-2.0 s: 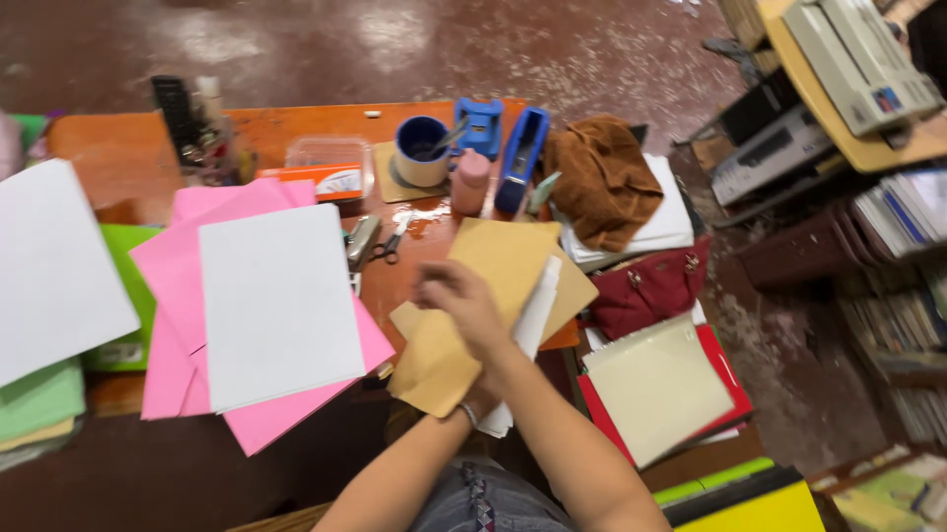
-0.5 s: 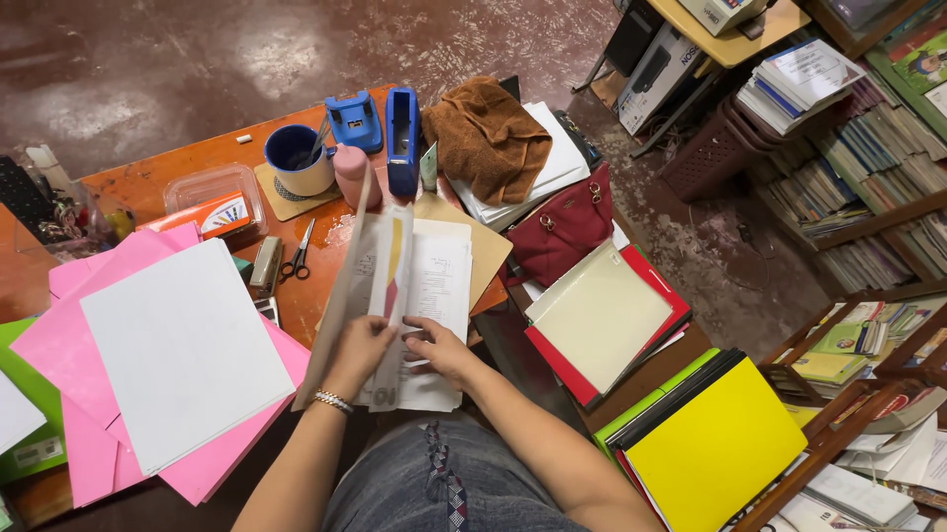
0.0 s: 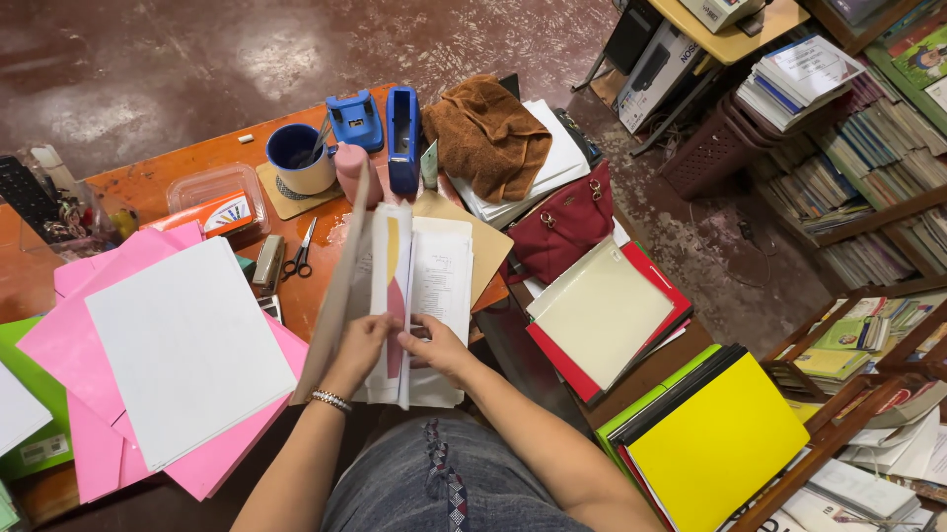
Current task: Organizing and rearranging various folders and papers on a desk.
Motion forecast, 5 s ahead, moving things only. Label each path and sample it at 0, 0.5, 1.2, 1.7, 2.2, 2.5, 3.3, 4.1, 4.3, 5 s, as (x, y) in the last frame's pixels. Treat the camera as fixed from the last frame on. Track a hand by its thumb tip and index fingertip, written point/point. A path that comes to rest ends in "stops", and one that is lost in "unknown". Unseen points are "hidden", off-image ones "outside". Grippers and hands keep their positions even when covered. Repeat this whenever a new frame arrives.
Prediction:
manila folder: (337, 293) (340, 290) (335, 293) (328, 292) (327, 293) (328, 291) (363, 264) (343, 292) (327, 289) (321, 278)
stack of printed documents: (417, 303) (417, 301) (418, 304) (398, 307) (391, 306) (381, 299) (422, 277) (409, 321) (406, 306) (401, 306)
white sheet of paper: hidden hidden (409, 315) (420, 322) (423, 318) (432, 308) (169, 324) (173, 339) stops
left hand: (389, 315)/(396, 325) (407, 329)/(397, 322) (405, 328)/(399, 330) (389, 326)/(384, 328) (387, 311)/(382, 327) (372, 325)/(380, 317) (403, 327)/(401, 312) (389, 321)/(391, 321) (378, 321)/(382, 318) (362, 315)/(369, 313)
right hand: (402, 335)/(405, 319) (413, 333)/(405, 321) (410, 344)/(406, 323) (428, 345)/(417, 320) (440, 303)/(423, 314) (457, 316)/(455, 291) (238, 305)/(232, 262) (391, 252)/(383, 238) (458, 322)/(460, 311) (447, 331)/(452, 321)

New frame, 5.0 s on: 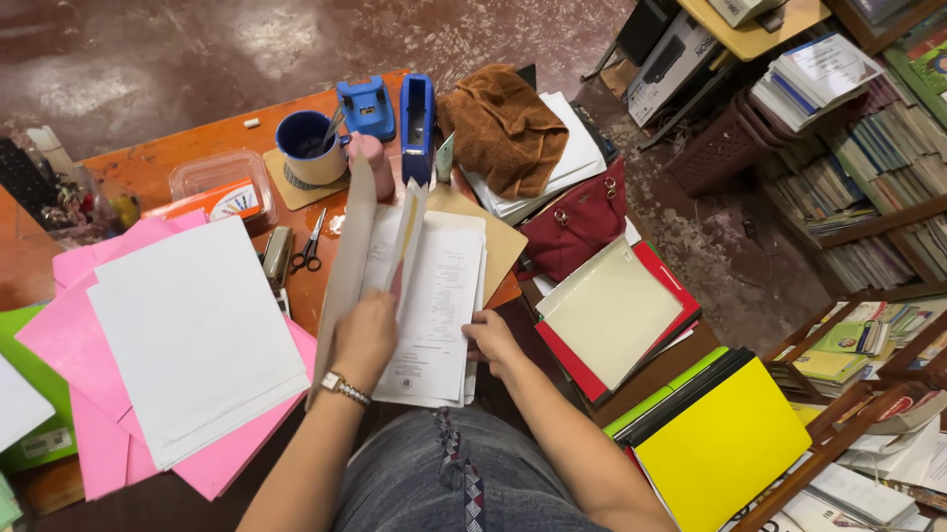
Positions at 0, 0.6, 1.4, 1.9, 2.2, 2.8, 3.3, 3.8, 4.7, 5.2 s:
left hand: (385, 312)/(391, 310) (377, 312)/(387, 304) (382, 316)/(378, 315) (408, 320)/(402, 319) (405, 319)/(401, 319) (425, 329)/(409, 324) (433, 339)/(415, 324) (391, 320)/(388, 320) (383, 318)/(376, 323) (390, 314)/(383, 313)
right hand: (465, 328)/(469, 318) (460, 311)/(445, 309) (473, 323)/(469, 314) (446, 315)/(439, 308) (445, 316)/(431, 320) (448, 318)/(429, 317) (444, 318)/(431, 323) (464, 319)/(453, 317) (467, 316)/(455, 319) (433, 332)/(418, 310)

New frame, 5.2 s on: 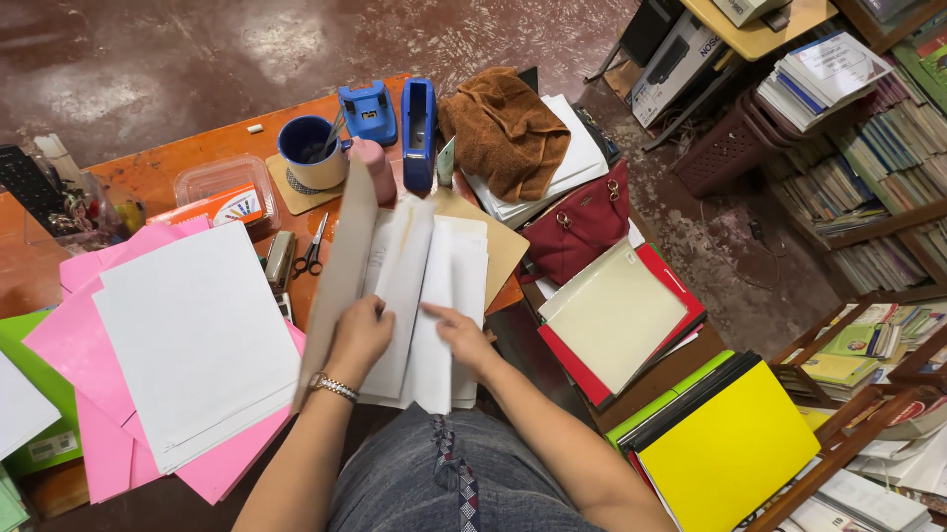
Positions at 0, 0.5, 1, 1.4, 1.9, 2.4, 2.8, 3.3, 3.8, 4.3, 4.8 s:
manila folder: (339, 278) (321, 273) (324, 269) (322, 264) (346, 264) (362, 254) (364, 245) (379, 239) (373, 268) (380, 262) (400, 263)
stack of printed documents: (420, 303) (416, 302) (396, 294) (389, 286) (422, 357) (426, 283) (419, 278) (441, 281) (444, 270) (440, 268) (454, 268)
white sheet of paper: hidden (446, 310) (439, 316) (439, 302) (406, 150) (241, 307) (210, 321) (192, 322) (227, 332) (219, 337) (229, 332)
left hand: (389, 310)/(382, 310) (377, 308)/(367, 305) (377, 300)/(373, 301) (360, 311)/(364, 286) (371, 305)/(376, 292) (407, 336)/(400, 305) (400, 328)/(398, 308) (409, 306)/(414, 303) (441, 326)/(423, 315) (465, 332)/(432, 322) (467, 345)/(453, 332)
right hand: (432, 329)/(417, 308) (468, 318)/(463, 317) (435, 305)/(451, 279) (445, 325)/(440, 311) (413, 216)/(422, 155) (188, 344)/(179, 281) (164, 358)/(153, 334) (285, 252)/(290, 218) (297, 291)/(304, 281) (291, 300)/(306, 276) (306, 300)/(314, 299)

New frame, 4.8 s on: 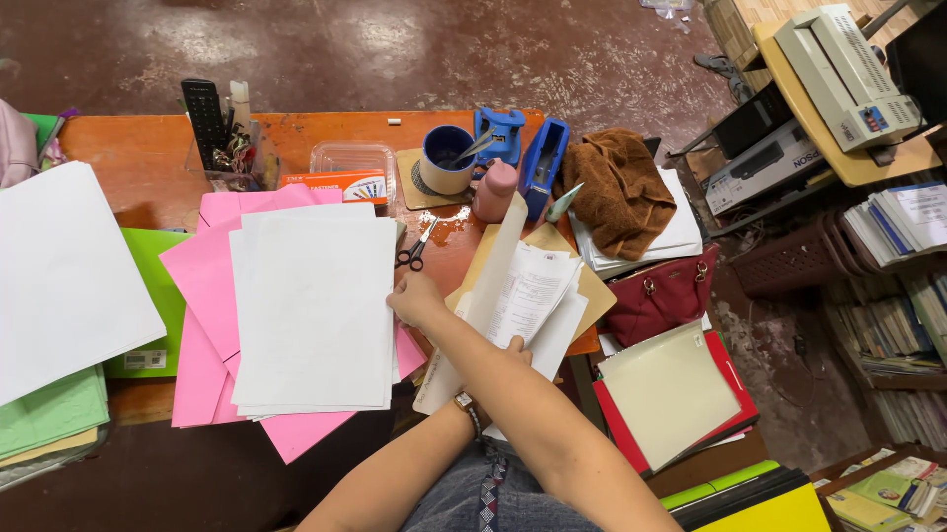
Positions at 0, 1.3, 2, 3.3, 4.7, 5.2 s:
manila folder: (485, 288) (442, 292) (440, 302) (416, 275) (400, 263) (403, 264)
stack of printed documents: (536, 307) (503, 333) (500, 326) (491, 323) (480, 318) (481, 319)
left hand: (531, 385)/(520, 368) (478, 342)/(485, 336) (506, 352)/(489, 339) (462, 320)/(455, 313) (437, 300)/(430, 297) (444, 307)/(437, 304)
right hand: (391, 299)/(398, 300) (556, 291)/(552, 289) (526, 336)/(520, 323) (499, 356)/(489, 345) (526, 361)/(528, 356) (517, 357)/(526, 348)

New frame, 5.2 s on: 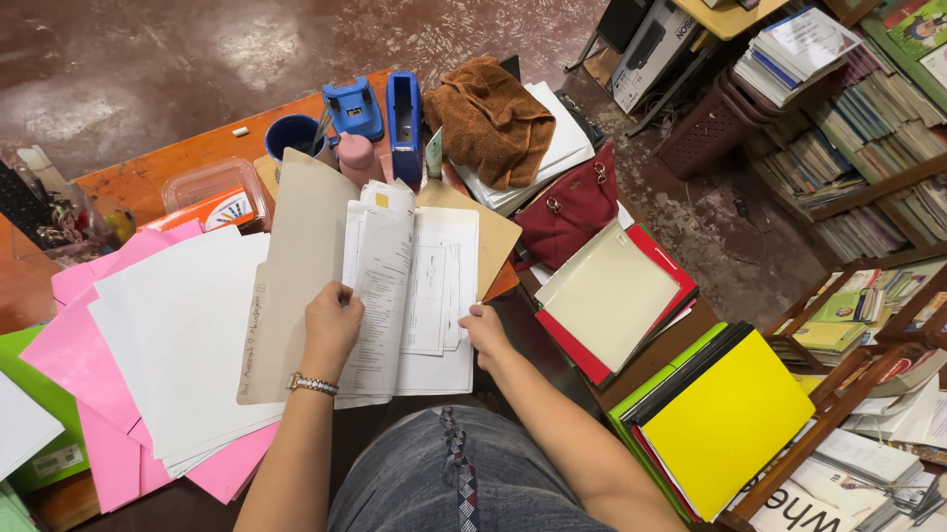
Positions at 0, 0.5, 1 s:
manila folder: (296, 269) (306, 269) (329, 274)
left hand: (356, 297)/(350, 297) (364, 298)/(358, 295) (401, 298)/(390, 295)
right hand: (460, 319)/(468, 307) (467, 315)/(478, 299) (415, 324)/(407, 330)

